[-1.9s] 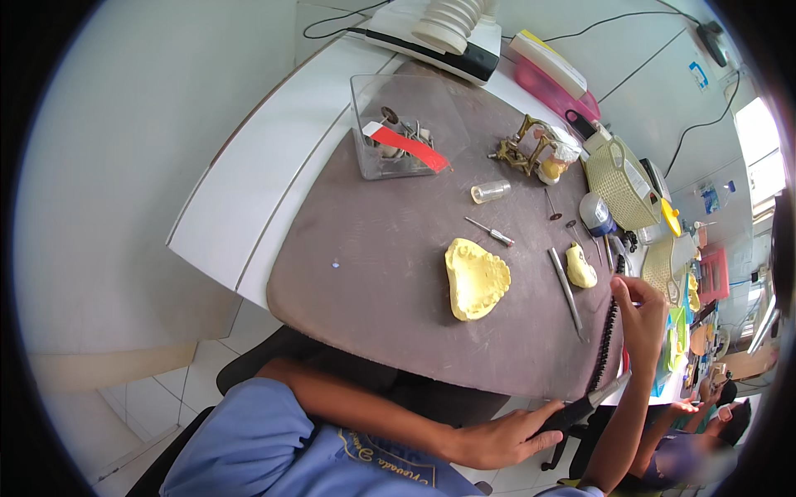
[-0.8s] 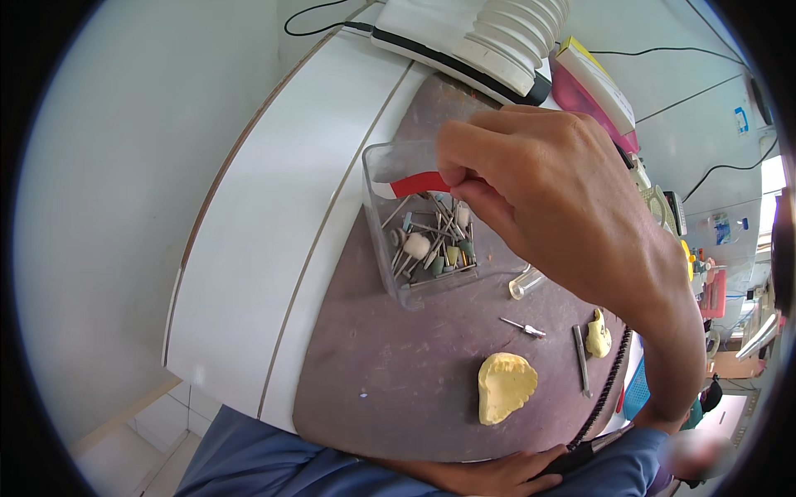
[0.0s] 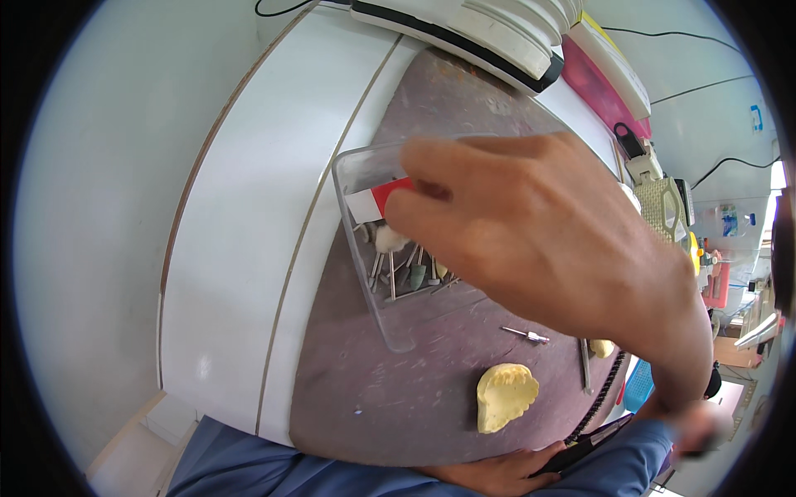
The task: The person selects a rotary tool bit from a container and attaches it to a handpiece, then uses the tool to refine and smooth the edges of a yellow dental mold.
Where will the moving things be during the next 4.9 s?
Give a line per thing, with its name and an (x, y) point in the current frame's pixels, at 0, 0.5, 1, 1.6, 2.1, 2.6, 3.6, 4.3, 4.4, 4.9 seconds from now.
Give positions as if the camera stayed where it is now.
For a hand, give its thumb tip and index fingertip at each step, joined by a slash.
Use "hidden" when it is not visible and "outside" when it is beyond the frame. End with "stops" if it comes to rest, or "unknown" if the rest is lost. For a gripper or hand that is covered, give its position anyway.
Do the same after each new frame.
red and white sandpaper strip with dark back: (388, 198) (418, 187) (409, 179) (430, 164) (430, 164) (430, 164) (430, 164) (406, 178) (405, 185) (417, 195)
left hand: (554, 479)/(557, 441) (552, 479)/(554, 444) (549, 480)/(553, 439) (546, 484)/(555, 441) (543, 487)/(556, 448) (539, 492)/(554, 457) (542, 488)/(550, 453) (544, 482)/(550, 445) (539, 494)/(556, 443) (542, 487)/(552, 447)
right hand: (469, 230)/(472, 222) (503, 176)/(487, 165) (509, 205)/(479, 192) (497, 238)/(465, 218) (505, 237)/(466, 226) (490, 283)/(441, 252) (453, 235)/(456, 219) (480, 179)/(485, 167) (466, 198)/(474, 180) (494, 244)/(469, 224)

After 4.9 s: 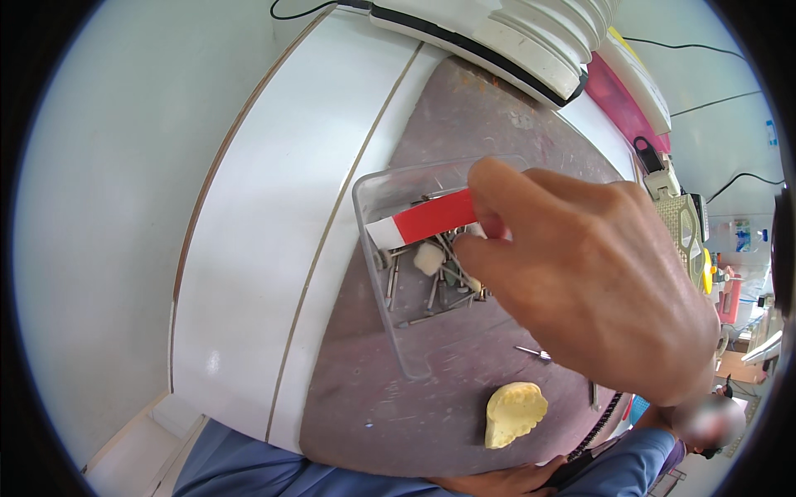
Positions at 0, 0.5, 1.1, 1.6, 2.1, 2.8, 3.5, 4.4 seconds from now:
red and white sandpaper strip with dark back: (438, 215) (444, 205) (453, 181) (476, 172) stops
black and silver rotary handpiece: (575, 468) (574, 467) (573, 472) (570, 466) (569, 457) (552, 461) (555, 453) (549, 455)
thin metal rotary bit: hidden hidden hidden hidden hidden (636, 462) (618, 436) (601, 396)
left hand: outside/(556, 459) (541, 496)/(550, 461) outside/(552, 485) (552, 492)/(567, 451) (549, 486)/(566, 451) (543, 482)/(544, 468) (550, 474)/(545, 460) (547, 468)/(545, 469)
right hand: (514, 267)/(490, 247) (529, 260)/(487, 241) (538, 238)/(513, 212) (506, 276)/(509, 278) (505, 255)/(501, 238) (657, 457)/(668, 440) (631, 435)/(629, 420) (553, 450)/(555, 447)

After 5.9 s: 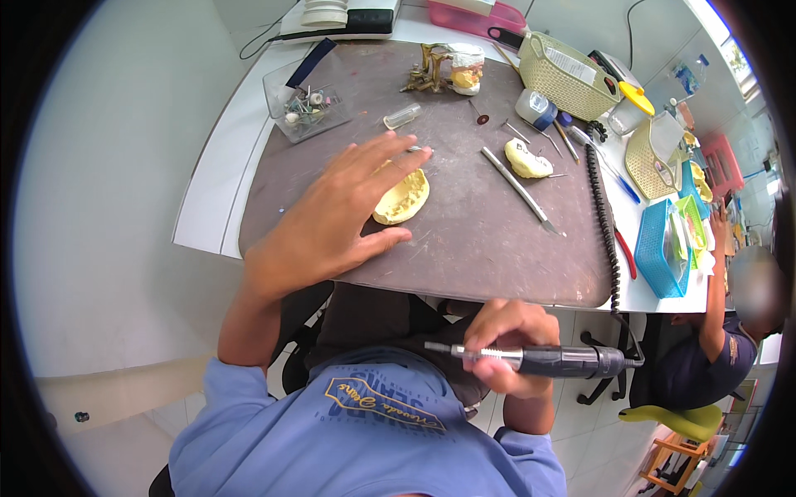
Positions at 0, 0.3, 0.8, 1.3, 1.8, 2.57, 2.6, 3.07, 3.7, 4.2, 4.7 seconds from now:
black and silver rotary handpiece: (541, 360) (537, 320) (500, 326) (494, 330) (490, 332) (488, 329) (488, 329) (492, 330) (489, 331) (490, 331) (496, 329)
large yellow dental mold: (402, 196) (402, 195) (420, 222) (416, 212) (415, 214) (413, 216) (413, 215) (412, 216) (410, 217) (411, 217) hidden
thin metal rotary bit: (437, 347) (446, 262) (441, 243) (438, 247) (434, 251) (430, 254) (430, 254) (435, 255) (432, 258) (432, 256) (443, 256)
left hand: (399, 231)/(429, 150) (398, 231)/(420, 162) (439, 286)/(418, 179) (431, 283)/(396, 159) (431, 281)/(389, 161) (435, 288)/(386, 163) (436, 290)/(385, 162) (433, 284)/(387, 165) stops
right hand: (468, 367)/(472, 342) (458, 297)/(473, 274) (441, 286)/(477, 270) (430, 289)/(472, 275) (422, 294)/(465, 278) (425, 294)/(464, 281) (425, 294)/(463, 281) (430, 296)/(470, 280) (427, 298)/(466, 282) (427, 296)/(464, 281) (437, 298)/(477, 278)

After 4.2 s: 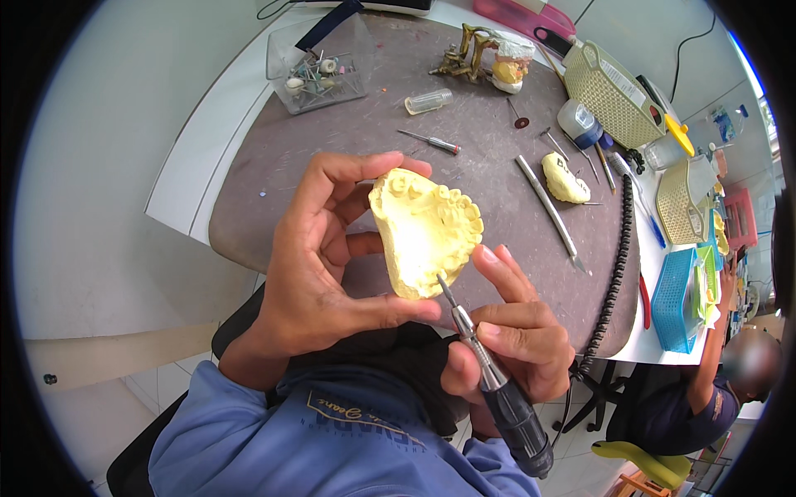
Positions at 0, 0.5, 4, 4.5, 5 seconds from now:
right hand: (430, 336)/(481, 326) (442, 342)/(498, 326) unknown

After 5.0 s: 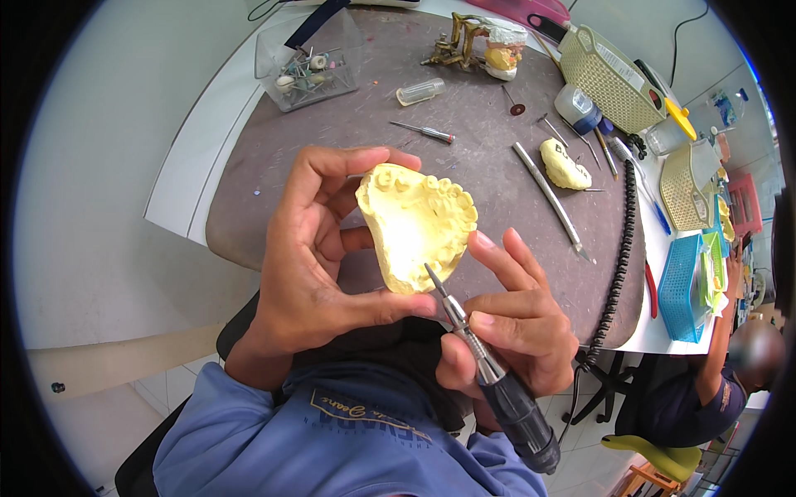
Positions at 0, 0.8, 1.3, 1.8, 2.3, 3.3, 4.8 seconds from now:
left hand: (434, 317)/(381, 150) (433, 316)/(380, 151) (430, 318)/(380, 150) (430, 317)/(381, 148) (435, 334)/(380, 143) stops

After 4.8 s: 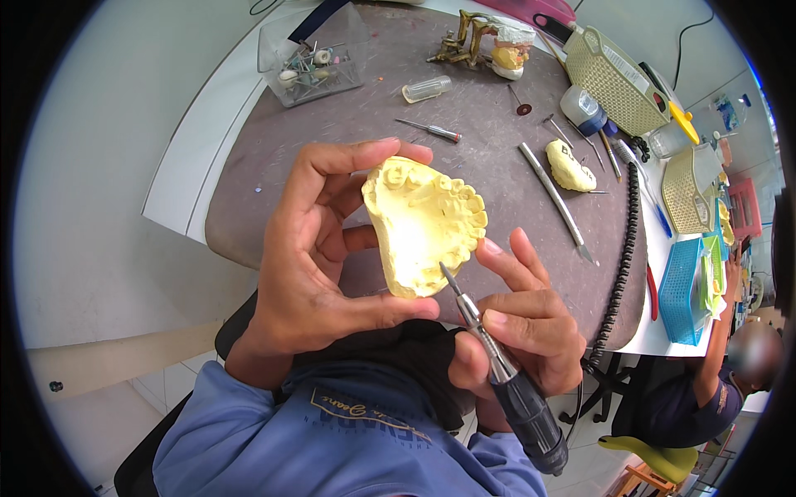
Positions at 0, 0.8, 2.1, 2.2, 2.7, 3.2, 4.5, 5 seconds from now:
black and silver rotary handpiece: (512, 385) (514, 384) (514, 387) (514, 387) (512, 389) (532, 369) (520, 374) (520, 375)
thin metal rotary bit: (448, 276) (447, 273) (448, 278) (448, 278) (444, 282) (466, 237) (443, 255) (442, 256)

